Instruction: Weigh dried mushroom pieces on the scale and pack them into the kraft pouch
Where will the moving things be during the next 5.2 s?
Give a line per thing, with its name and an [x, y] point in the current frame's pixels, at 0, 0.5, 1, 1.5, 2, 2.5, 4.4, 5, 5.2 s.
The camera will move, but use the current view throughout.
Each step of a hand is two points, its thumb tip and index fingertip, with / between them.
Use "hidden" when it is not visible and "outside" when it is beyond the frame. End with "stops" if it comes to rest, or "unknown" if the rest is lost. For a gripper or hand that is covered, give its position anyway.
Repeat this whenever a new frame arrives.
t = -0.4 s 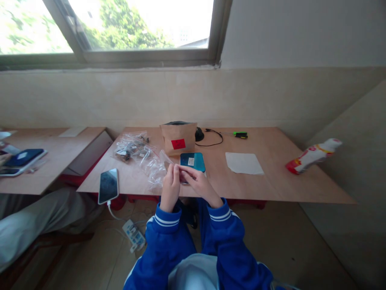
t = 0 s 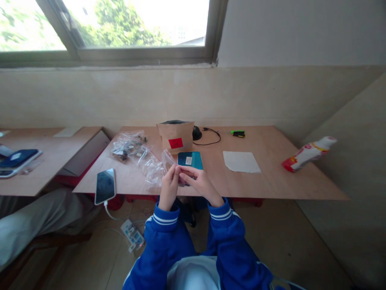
clear zip bag of dried mushrooms: [175, 168] [176, 172] [172, 161] [164, 162] [166, 156] [169, 157] [143, 161] [140, 158] [140, 158]
handful of dried mushroom pieces: hidden hidden hidden hidden hidden hidden [183, 161] [190, 150] [190, 140]
left hand: [180, 168]/[181, 176] [180, 172]/[181, 181] [164, 174]/[167, 179] [157, 166]/[165, 167] [156, 152]/[162, 153] [165, 151]/[168, 154] [130, 162]/[138, 162] [177, 132]/[177, 121] [179, 141]/[182, 140]
right hand: [181, 175]/[176, 166] [182, 172]/[176, 170] [186, 151]/[183, 150] [177, 159]/[170, 156] [176, 153]/[173, 152] [181, 157]/[176, 157] [188, 154]/[186, 156] [196, 139]/[193, 143] [196, 127]/[193, 133]

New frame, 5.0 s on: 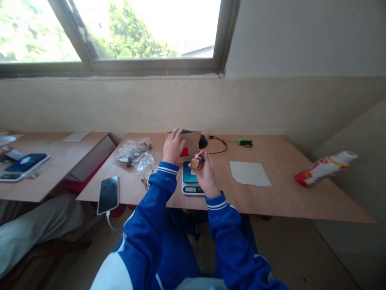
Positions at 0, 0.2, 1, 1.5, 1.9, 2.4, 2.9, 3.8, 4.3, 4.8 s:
clear zip bag of dried mushrooms: [147, 168] [147, 168] [147, 168] [147, 168] [148, 170] [147, 168] [173, 165] [180, 168] [167, 169] [144, 164]
kraft pouch with red label: [185, 146] [184, 150] [181, 157] [182, 145] stops
handful of dried mushroom pieces: [197, 162] [198, 151] [186, 157] hidden hidden hidden hidden hidden hidden hidden
left hand: [184, 141]/[184, 131] [186, 151]/[188, 150] [186, 167]/[190, 167] [174, 154]/[170, 145] [150, 173]/[136, 176] [147, 171]/[144, 167] [166, 167]/[161, 159] [175, 164]/[175, 159] [159, 161]/[158, 157] [142, 174]/[130, 165]
right hand: [204, 150]/[201, 155] [205, 139]/[201, 144] [183, 155]/[179, 154] [202, 151]/[196, 151] [202, 176]/[197, 177] [183, 177]/[177, 176] [180, 170]/[178, 171] [187, 166]/[185, 163] [187, 169]/[184, 168] [190, 170]/[190, 169]

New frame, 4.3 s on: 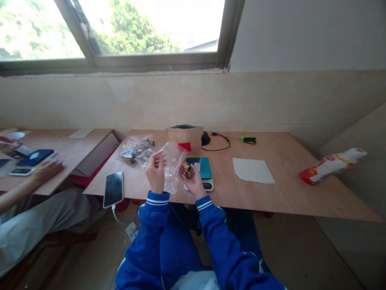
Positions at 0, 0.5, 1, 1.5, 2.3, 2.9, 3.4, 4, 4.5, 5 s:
clear zip bag of dried mushrooms: [170, 164] [147, 160] [150, 160] [150, 160] hidden hidden hidden hidden hidden hidden
bunch of empty clear zip bags: [168, 181] [168, 181] [168, 181] [165, 182] [148, 161] [155, 164] stops
handful of dried mushroom pieces: [187, 171] [190, 172] [196, 172] [201, 172] [205, 175] [209, 176] [207, 168] [189, 139] hidden hidden
left hand: [162, 156]/[161, 152] [145, 169]/[133, 161] [159, 167]/[159, 161] [170, 193]/[174, 189] [138, 172]/[141, 156] [159, 177]/[161, 168] [184, 141]/[185, 127] [186, 154]/[190, 152] [185, 155]/[189, 154] [166, 134]/[168, 129]
right hand: [189, 165]/[187, 164] [193, 166]/[192, 165] [198, 166]/[198, 164] [202, 167]/[202, 165] [207, 169]/[207, 167] [211, 171]/[210, 168] [209, 161]/[208, 159] [183, 135]/[182, 135] [183, 146]/[179, 147] [210, 142]/[206, 141]

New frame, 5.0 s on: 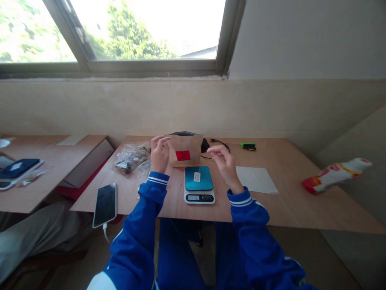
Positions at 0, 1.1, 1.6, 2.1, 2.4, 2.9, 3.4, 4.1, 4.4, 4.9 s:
clear zip bag of dried mushrooms: hidden [158, 163] [187, 174] [186, 186] [189, 188] [190, 191] [193, 192] stops
left hand: [164, 144]/[167, 138] [140, 151]/[140, 152] [190, 182]/[192, 188] [190, 187]/[195, 193] [195, 188]/[195, 198] [195, 189]/[197, 201] [196, 190]/[197, 201] [194, 192]/[195, 201] [194, 192]/[196, 203] [196, 194]/[198, 206]
right hand: [213, 153]/[208, 153] [190, 171]/[189, 160] [195, 181]/[194, 184] [199, 190]/[191, 185] [197, 191]/[192, 188] [197, 194]/[193, 191] [201, 192]/[195, 198] [198, 197]/[191, 192] [201, 195]/[192, 196] [200, 195]/[196, 199]

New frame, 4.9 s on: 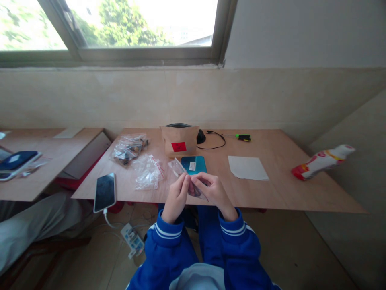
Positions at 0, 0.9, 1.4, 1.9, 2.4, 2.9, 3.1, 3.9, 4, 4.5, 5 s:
clear zip bag of dried mushrooms: [186, 179] [185, 179] [197, 172] [192, 173] [193, 161] [189, 156] [189, 156] [191, 158] [191, 158] [186, 157] [152, 163]
left hand: [189, 178]/[191, 189] [192, 182]/[190, 193] [186, 176]/[190, 171] [188, 176]/[188, 175] [185, 160]/[189, 159] [189, 166]/[187, 153] [185, 162]/[186, 156] [190, 165]/[189, 160] [189, 164]/[189, 159] [181, 161]/[180, 158] [149, 164]/[149, 163]
right hand: [192, 179]/[189, 183] [199, 175]/[195, 175] [214, 164]/[212, 166] [208, 172]/[202, 175] [199, 163]/[195, 158] [197, 158]/[193, 157] [197, 159]/[192, 158] [197, 160]/[195, 160] [198, 160]/[195, 160] [201, 160]/[194, 159] [201, 161]/[199, 159]

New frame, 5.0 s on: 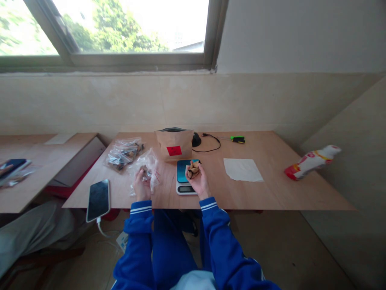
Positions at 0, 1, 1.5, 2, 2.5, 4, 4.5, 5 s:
clear zip bag of dried mushrooms: [147, 168] [141, 169] [141, 169] [141, 169] [141, 169] [169, 168] [184, 171] [189, 168]
handful of dried mushroom pieces: [193, 169] [181, 134] [174, 143] [178, 141] hidden hidden hidden hidden
left hand: [144, 169]/[145, 168] [178, 152]/[181, 150] [175, 158]/[180, 157] [175, 153]/[178, 153] [173, 150]/[175, 148] [176, 178]/[174, 185] [172, 176]/[181, 176] [175, 170]/[179, 166]
right hand: [197, 165]/[194, 162] [176, 135]/[178, 127] [172, 150]/[168, 145] [174, 149]/[171, 140] [174, 144]/[166, 137] [178, 170]/[179, 168] [193, 168]/[197, 164] [189, 173]/[190, 166]

